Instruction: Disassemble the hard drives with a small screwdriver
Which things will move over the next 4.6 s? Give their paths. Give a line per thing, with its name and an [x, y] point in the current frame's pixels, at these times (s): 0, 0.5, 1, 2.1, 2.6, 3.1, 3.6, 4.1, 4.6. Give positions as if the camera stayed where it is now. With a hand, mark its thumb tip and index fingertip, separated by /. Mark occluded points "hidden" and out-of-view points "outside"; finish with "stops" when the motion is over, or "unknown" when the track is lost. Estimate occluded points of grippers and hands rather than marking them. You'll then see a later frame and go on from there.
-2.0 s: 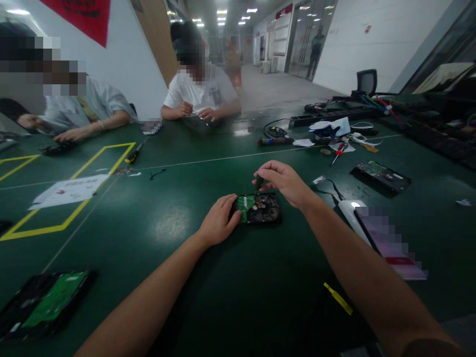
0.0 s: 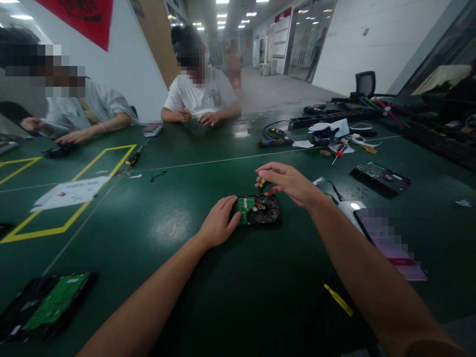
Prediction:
right hand: [260, 173]/[258, 174] [263, 174]/[255, 179] [251, 175]/[246, 182] [255, 175]/[249, 182] [257, 173]/[250, 175] [255, 171]/[252, 179] [255, 173]/[250, 182] [259, 171]/[256, 175] [255, 171]/[253, 179]

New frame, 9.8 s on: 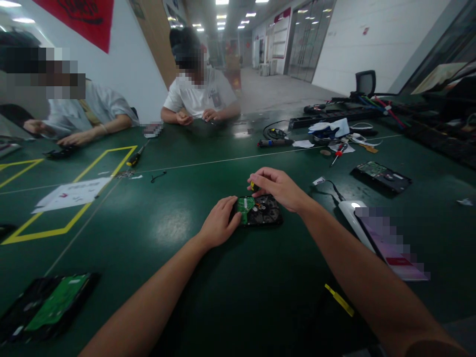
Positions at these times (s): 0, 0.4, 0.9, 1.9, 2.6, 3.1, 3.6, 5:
small black and yellow screwdriver: [254, 185] [257, 183] [259, 184] [260, 184] [257, 185] [259, 187] [261, 187] [261, 178]
right hand: [252, 176]/[252, 182] [258, 171]/[252, 176] [257, 170]/[253, 175] [256, 171]/[254, 178] [254, 172]/[253, 179] [257, 175]/[258, 188] [258, 173]/[254, 190] [262, 164]/[255, 180]

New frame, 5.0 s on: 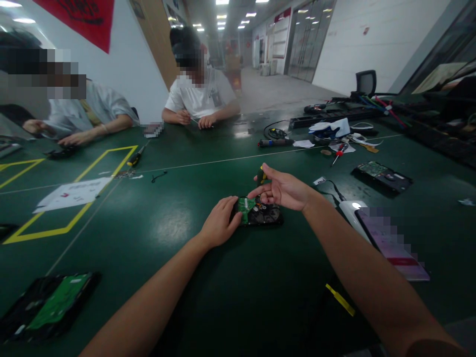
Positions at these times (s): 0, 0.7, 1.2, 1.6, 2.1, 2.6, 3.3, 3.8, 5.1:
right hand: [261, 164]/[255, 180] [263, 165]/[257, 180] [259, 170]/[265, 177] [261, 170]/[256, 174] [261, 170]/[256, 171] [261, 168]/[256, 170] [259, 170]/[254, 173] [261, 168]/[257, 173] [260, 169]/[258, 174]

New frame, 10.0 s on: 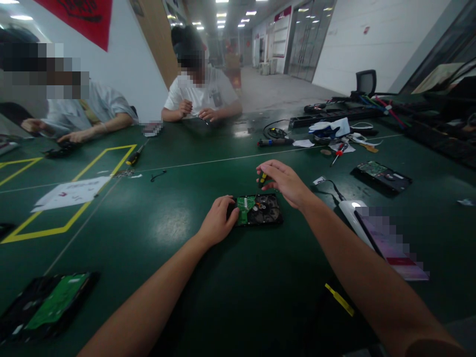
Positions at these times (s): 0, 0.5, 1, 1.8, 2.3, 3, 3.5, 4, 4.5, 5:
small black and yellow screwdriver: [262, 179] [262, 177] [260, 178] [262, 178] [267, 175] [268, 174] [259, 175] [247, 179] [232, 187] [240, 181]
black hard drive with green circuit board: [258, 210] [258, 210] [258, 210] [258, 210] [258, 210] [258, 210] [256, 211] [243, 218] [242, 212] [237, 203]
left hand: [237, 210]/[237, 203] [237, 210]/[237, 203] [237, 210]/[237, 203] [237, 210]/[237, 203] [237, 210]/[237, 203] [238, 210]/[242, 193] [241, 216]/[246, 201] [246, 236]/[238, 211] [243, 237]/[240, 224] [254, 225]/[250, 212]
right hand: [262, 166]/[259, 170] [264, 164]/[259, 171] [261, 166]/[259, 172] [259, 169]/[261, 172] [260, 169]/[257, 168] [261, 170]/[263, 163] [257, 179]/[251, 161] [245, 185]/[243, 166] [231, 195]/[223, 175] [241, 184]/[233, 167]

